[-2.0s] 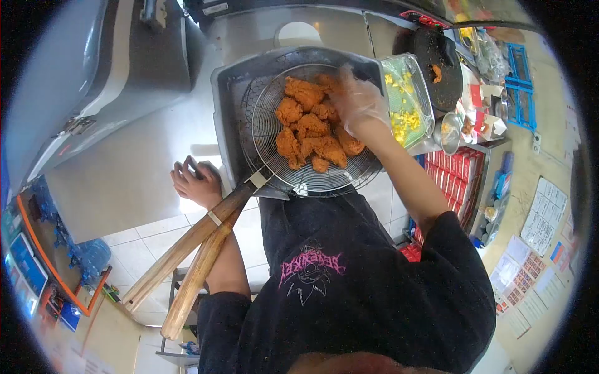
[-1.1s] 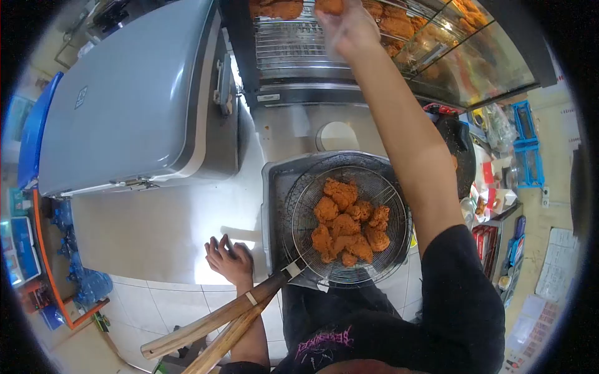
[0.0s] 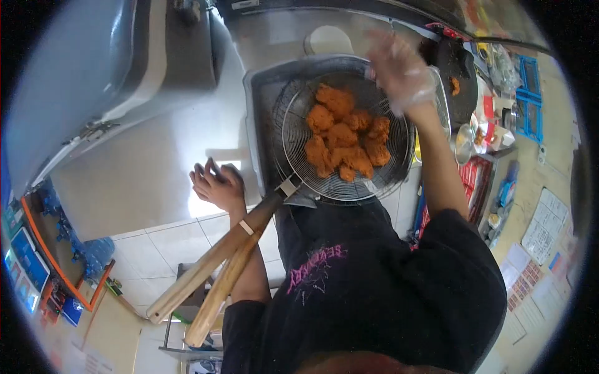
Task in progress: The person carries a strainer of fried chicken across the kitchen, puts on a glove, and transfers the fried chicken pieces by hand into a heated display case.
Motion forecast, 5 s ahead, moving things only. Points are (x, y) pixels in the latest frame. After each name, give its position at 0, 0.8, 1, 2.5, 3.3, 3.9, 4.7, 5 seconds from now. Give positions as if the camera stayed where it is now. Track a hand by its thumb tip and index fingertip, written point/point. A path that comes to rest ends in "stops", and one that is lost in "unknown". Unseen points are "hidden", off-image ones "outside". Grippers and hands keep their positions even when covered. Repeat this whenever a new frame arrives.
fried chicken piece: (358, 120) (358, 120) (358, 120) (358, 120) (363, 96) outside hidden hidden
right hand: (368, 61)/(365, 44) (333, 109)/(325, 83) (337, 98)/(328, 80) outside (360, 108)/(354, 78) unknown

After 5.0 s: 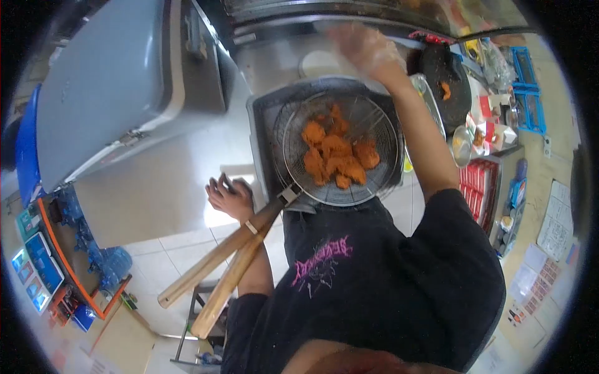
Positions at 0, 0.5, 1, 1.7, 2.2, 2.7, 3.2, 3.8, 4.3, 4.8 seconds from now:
small fried chicken scrap: (338, 122) (338, 116) (353, 121) (447, 90) stops
oval fried chicken piece: (366, 154) (366, 154) (366, 154) (366, 154) (371, 133) outside outside hidden hidden hidden
right hand: (344, 50)/(334, 38) (347, 122)/(338, 108) (371, 124)/(361, 114) (424, 114)/(422, 93) (378, 149)/(368, 130) outside outside outside outside outside

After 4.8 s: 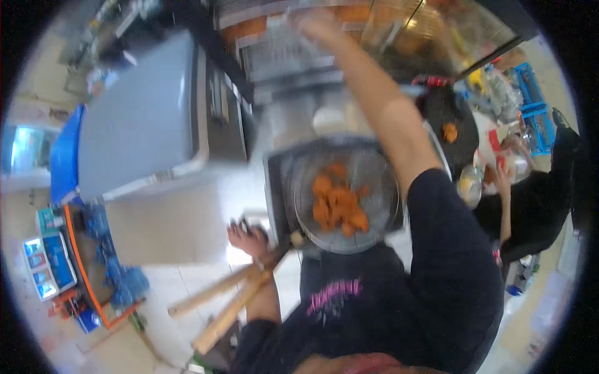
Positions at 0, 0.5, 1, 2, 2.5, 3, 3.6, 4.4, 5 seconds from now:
round fried chicken piece: (322, 185) (322, 185) (319, 169) (313, 13) hidden hidden hidden hidden hidden
fried chicken drumstick: (356, 217) (356, 217) (356, 217) (356, 217) (356, 217) (356, 217) (349, 225) (379, 218) (382, 239)
right hand: (296, 31)/(297, 32) (334, 206)/(332, 175) (312, 158)/(320, 151) (319, 5)/(319, 1) outside unknown

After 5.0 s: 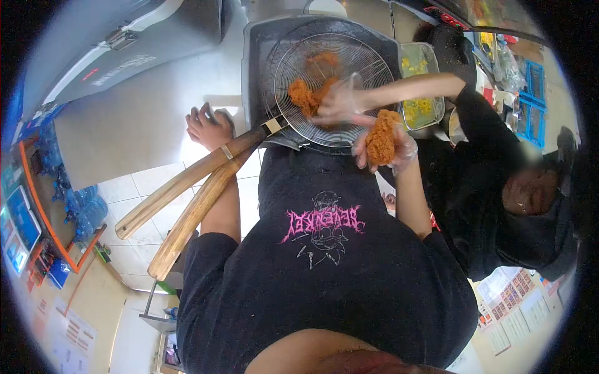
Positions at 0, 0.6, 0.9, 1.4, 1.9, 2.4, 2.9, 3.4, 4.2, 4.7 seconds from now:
fried chicken drumstick: (381, 138) outside hidden hidden hidden hidden hidden hidden hidden hidden
fried chicken piece: (327, 91) (327, 91) (327, 91) (327, 91) (327, 91) (333, 90) outside hidden hidden hidden
right hand: (400, 129)/(353, 114) outside unknown

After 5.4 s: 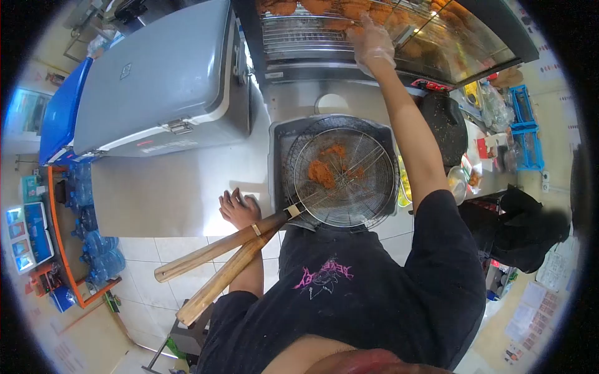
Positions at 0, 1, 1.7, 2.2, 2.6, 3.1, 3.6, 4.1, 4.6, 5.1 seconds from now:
fried chicken piece: (321, 173) (327, 173) (335, 12) (332, 7) (333, 4) hidden hidden hidden hidden hidden
left hand: (246, 198)/(236, 191) (245, 198)/(236, 191) (245, 198)/(235, 191) (244, 199)/(234, 192) (245, 199)/(234, 192) (244, 199)/(234, 192) (245, 198)/(235, 191) (246, 199)/(236, 192) (246, 220)/(240, 213) (310, 300)/(307, 297)
right hand: (349, 30)/(365, 14) (336, 161)/(328, 161) (326, 6)/(323, 6) (340, 5)/(334, 6) (334, 8)/(345, 8) (334, 0)/(337, 1) (350, 14)/(357, 13) (363, 33)/(372, 23) (305, 49)/(302, 21) (345, 176)/(337, 160)

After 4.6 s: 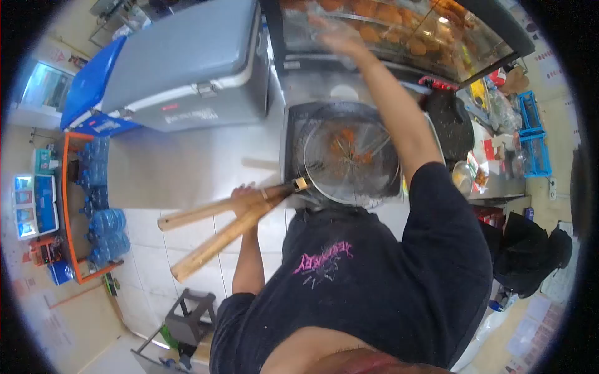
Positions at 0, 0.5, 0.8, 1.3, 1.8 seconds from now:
left hand: (255, 195)/(250, 188) (311, 288)/(308, 286) (305, 291)/(303, 287) (330, 314)/(331, 309) (255, 364)/(261, 359)
right hand: (318, 35)/(316, 13) (351, 147)/(344, 135) (313, 47)/(313, 28) (256, 233)/(246, 222) (257, 295)/(259, 290)

